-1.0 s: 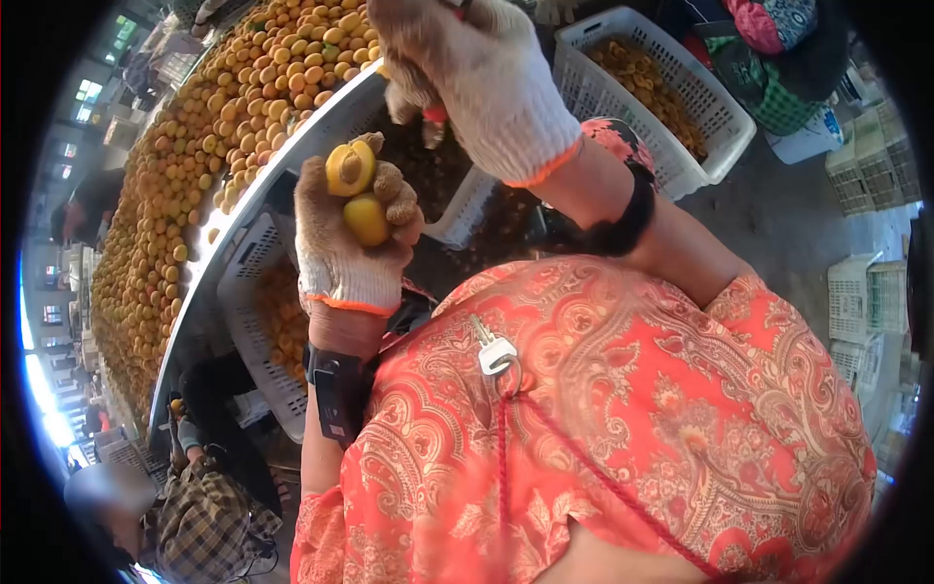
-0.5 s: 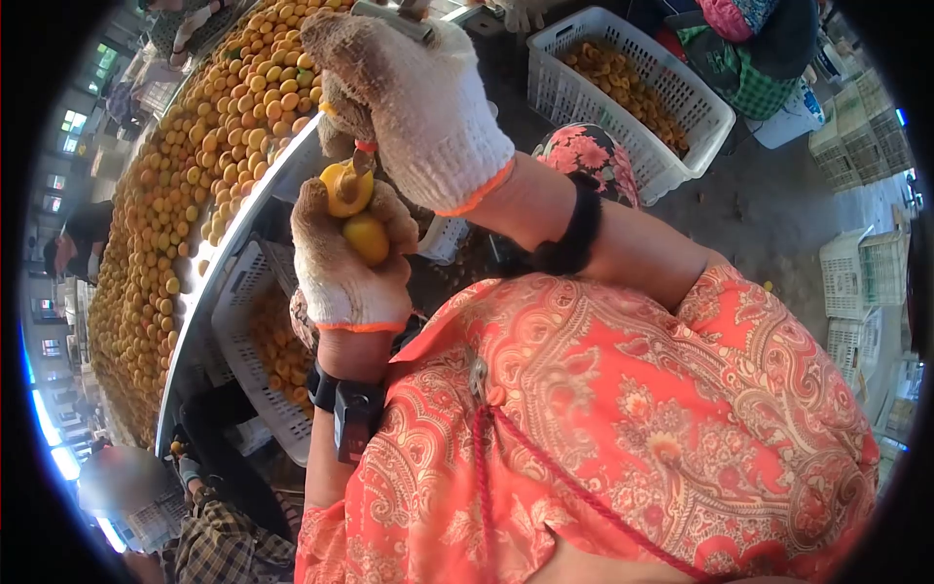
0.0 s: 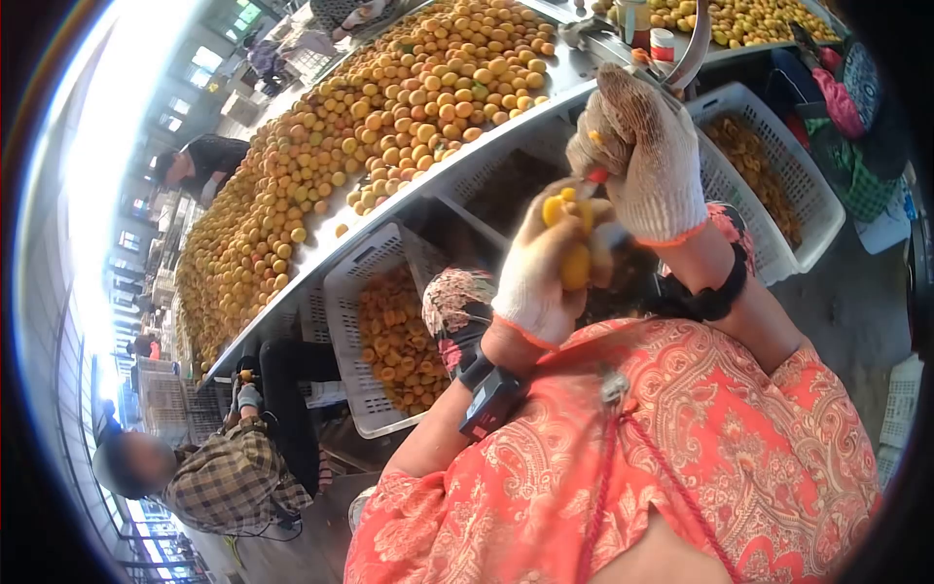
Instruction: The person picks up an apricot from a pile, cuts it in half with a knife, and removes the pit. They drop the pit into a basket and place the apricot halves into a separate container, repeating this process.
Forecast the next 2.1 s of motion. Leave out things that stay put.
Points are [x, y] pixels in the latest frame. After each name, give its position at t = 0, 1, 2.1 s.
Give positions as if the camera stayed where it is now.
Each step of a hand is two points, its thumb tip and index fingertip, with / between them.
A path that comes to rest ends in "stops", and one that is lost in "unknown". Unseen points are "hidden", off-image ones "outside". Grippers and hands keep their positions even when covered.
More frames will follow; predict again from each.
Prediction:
curved knife with red handle end: [657, 99] [624, 131] [644, 109]
left hand: [567, 205]/[576, 192] [566, 223]/[574, 213] [560, 209]/[573, 207]
right hand: [610, 67]/[621, 113] [592, 75]/[574, 95] [585, 84]/[592, 131]

